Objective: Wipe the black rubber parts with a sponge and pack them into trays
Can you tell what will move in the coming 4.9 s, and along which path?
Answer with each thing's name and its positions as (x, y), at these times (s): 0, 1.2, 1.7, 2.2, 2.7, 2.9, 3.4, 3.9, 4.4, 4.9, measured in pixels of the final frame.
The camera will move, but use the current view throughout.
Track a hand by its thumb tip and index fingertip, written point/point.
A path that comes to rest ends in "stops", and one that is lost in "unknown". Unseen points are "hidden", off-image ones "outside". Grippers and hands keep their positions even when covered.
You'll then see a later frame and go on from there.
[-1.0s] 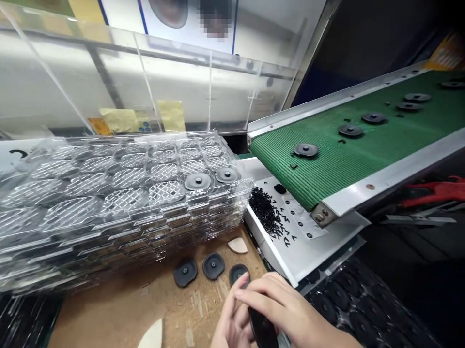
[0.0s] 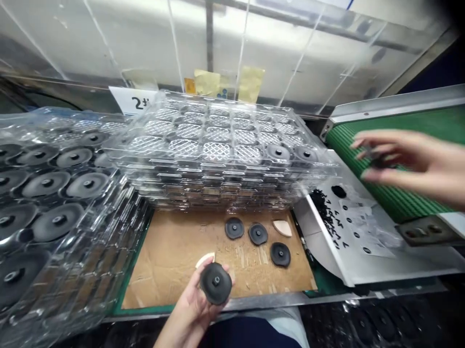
black rubber oval part: (216, 283) (170, 259) (188, 245) (202, 245) (215, 247) (215, 252) (231, 247) (232, 247) (229, 250) (225, 248)
white wedge sponge: (205, 260) (207, 266) (211, 261) (222, 263) (234, 243) (237, 253) (243, 239) (243, 267) (239, 281) (235, 279)
left hand: (204, 290)/(211, 259) (163, 268)/(173, 248) (187, 262)/(181, 241) (207, 263)/(190, 241) (204, 271)/(203, 240) (206, 270)/(206, 241) (217, 270)/(213, 239) (232, 273)/(212, 242) (231, 272)/(210, 242) (225, 270)/(208, 242)

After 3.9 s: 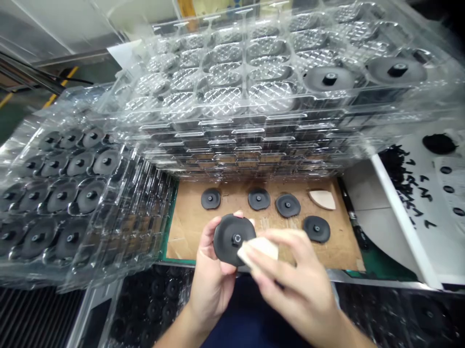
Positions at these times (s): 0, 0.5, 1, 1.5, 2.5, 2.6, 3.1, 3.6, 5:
black rubber oval part: (235, 240) (232, 242) (229, 238) (229, 229) (245, 240) (245, 254) (254, 265) (250, 263) (240, 251)
white wedge sponge: (259, 251) (252, 266) (248, 263) (266, 260) (236, 268) (253, 277) (253, 249) (252, 222) (253, 273)
left hand: (239, 265)/(219, 222) (239, 262)/(216, 222) (232, 258)/(215, 221) (220, 231)/(221, 209) (249, 262)/(249, 231) (245, 268)/(245, 226) (250, 274)/(262, 247) (241, 277)/(260, 236) (246, 263)/(241, 224)
right hand: (265, 259)/(247, 245) (258, 264)/(241, 249) (254, 260)/(238, 245) (269, 240)/(263, 247) (253, 263)/(233, 257) (258, 273)/(239, 275) (257, 238)/(238, 239) (267, 229)/(249, 223) (260, 274)/(240, 270)

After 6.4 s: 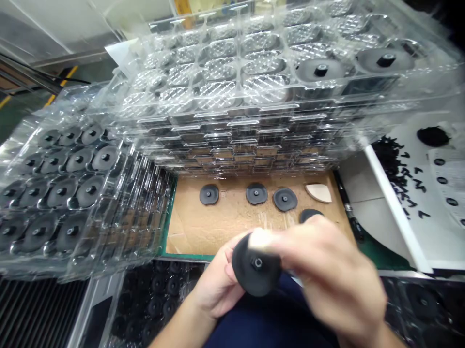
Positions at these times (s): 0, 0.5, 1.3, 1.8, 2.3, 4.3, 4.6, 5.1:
black rubber oval part: (256, 264) (250, 261) (228, 241) (229, 241) (241, 249) (244, 252) (236, 247) (235, 257)
white wedge sponge: (262, 241) (251, 231) (240, 252) (233, 267) (250, 230) (245, 212) (265, 250) (225, 236)
left hand: (252, 263)/(262, 230) (252, 271)/(259, 243) (224, 247)/(225, 217) (233, 244)/(229, 217) (237, 256)/(239, 219) (225, 269)/(250, 237) (221, 252)/(240, 223) (237, 253)/(238, 215)
right hand: (283, 250)/(260, 237) (259, 235)/(234, 240) (255, 240)/(249, 241) (228, 260)/(211, 259) (271, 244)/(249, 238) (259, 219)/(237, 220) (263, 238)/(257, 236) (235, 251)/(218, 245)

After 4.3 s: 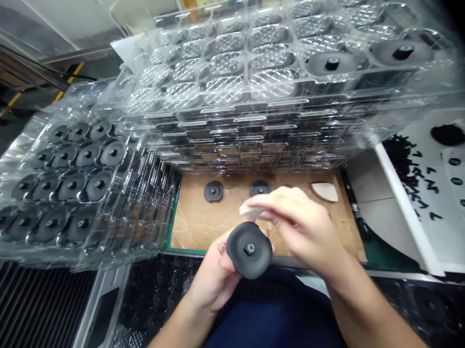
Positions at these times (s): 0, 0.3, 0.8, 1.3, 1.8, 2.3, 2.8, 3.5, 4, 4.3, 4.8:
black rubber oval part: (249, 249) (241, 244) (240, 253) (242, 254) (245, 256) (254, 275) (251, 257) (247, 234) (246, 248) (240, 255) (245, 250)
white wedge sponge: (251, 210) (268, 248) (230, 232) (241, 242) (283, 250) (257, 260) (249, 260) (238, 260) (268, 261) (256, 210) (297, 225)
left hand: (230, 265)/(254, 234) (226, 248)/(244, 220) (242, 249)/(243, 213) unknown
right hand: (265, 217)/(242, 217) (267, 236)/(260, 234) (240, 247)/(223, 241) (274, 243)/(247, 245) (281, 241)/(272, 237) (266, 260)/(241, 272) (268, 272)/(243, 273) (255, 267)/(235, 248) (278, 262)/(257, 254) (271, 223)/(249, 220) (292, 230)/(283, 217)

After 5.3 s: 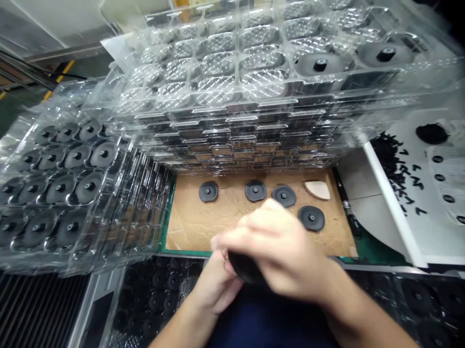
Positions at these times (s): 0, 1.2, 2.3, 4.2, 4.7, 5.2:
black rubber oval part: hidden (220, 238) (233, 222) (264, 73) stops
black rubber oval part: hidden hidden hidden outside (280, 241) (241, 248)
white wedge sponge: (217, 243) hidden (236, 225) stops
right hand: (249, 242)/(226, 245) (238, 224)/(229, 219) (258, 267)/(248, 266) (448, 231)/(444, 190) (283, 272)/(299, 218) (236, 252)/(229, 237)

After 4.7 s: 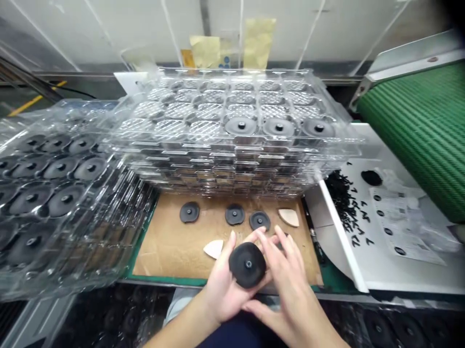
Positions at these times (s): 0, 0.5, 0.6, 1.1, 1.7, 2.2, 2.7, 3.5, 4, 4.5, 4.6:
black rubber oval part: (247, 264) (212, 271) (201, 275) (167, 255) (185, 257) (221, 273) (228, 278) (207, 260) (210, 264) (208, 283) (208, 266)
white wedge sponge: (214, 249) (214, 249) (214, 249) (211, 253) (181, 279) (233, 257) (229, 243) (243, 251) (235, 257) (200, 252) (200, 294)
left hand: (237, 232)/(264, 231) (209, 310)/(203, 283) (202, 299)/(195, 278) (151, 263)/(171, 239) (185, 261)/(196, 239) (214, 279)/(227, 246) (216, 279)/(231, 247) (193, 264)/(211, 240) (197, 270)/(212, 241) (211, 280)/(217, 255) (212, 286)/(215, 251)
right hand: (248, 297)/(261, 241) (206, 275)/(203, 260) (197, 271)/(194, 263) (211, 256)/(212, 248) (177, 269)/(165, 263) (246, 273)/(228, 266) (242, 254)/(224, 251) (244, 258)/(239, 245) (234, 256)/(229, 254) (210, 268)/(195, 261) (206, 279)/(192, 276)

